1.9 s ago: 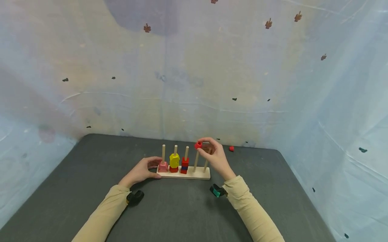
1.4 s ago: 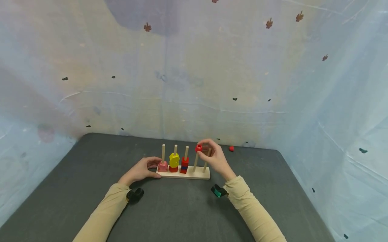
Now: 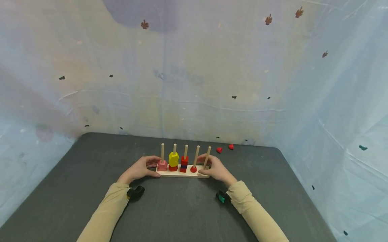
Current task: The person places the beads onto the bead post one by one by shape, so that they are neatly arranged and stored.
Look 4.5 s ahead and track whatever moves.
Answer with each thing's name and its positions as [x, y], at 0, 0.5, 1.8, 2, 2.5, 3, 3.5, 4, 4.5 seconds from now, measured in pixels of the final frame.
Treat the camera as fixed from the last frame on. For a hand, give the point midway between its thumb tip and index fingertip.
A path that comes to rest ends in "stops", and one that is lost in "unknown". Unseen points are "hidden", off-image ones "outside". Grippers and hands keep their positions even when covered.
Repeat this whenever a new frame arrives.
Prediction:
red wooden bead: [219, 150] [219, 150] [217, 153] [216, 155] [215, 156] [218, 149] [216, 139] [205, 141] [198, 145]
right hand: [195, 166] [217, 154] [215, 154] [213, 156] [212, 157] [215, 150] [212, 139] [202, 142] [195, 147]

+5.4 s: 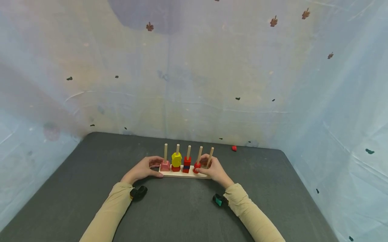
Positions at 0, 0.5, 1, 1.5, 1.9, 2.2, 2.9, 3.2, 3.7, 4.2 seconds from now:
red wooden bead: [234, 148] [234, 148] [234, 148] [234, 148] [234, 148] [234, 148] [231, 156] [230, 158] [226, 153] [221, 138]
right hand: [195, 166] [195, 167] [212, 157] [228, 146] [230, 148] [229, 149] [228, 156] [227, 159] [222, 154] [219, 137]

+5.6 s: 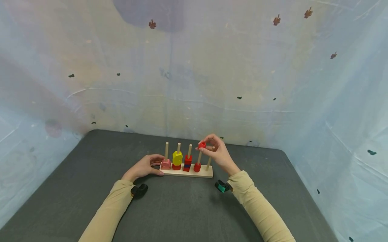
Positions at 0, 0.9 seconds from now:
red wooden bead: [202, 145] [198, 162]
right hand: [199, 146] [195, 163]

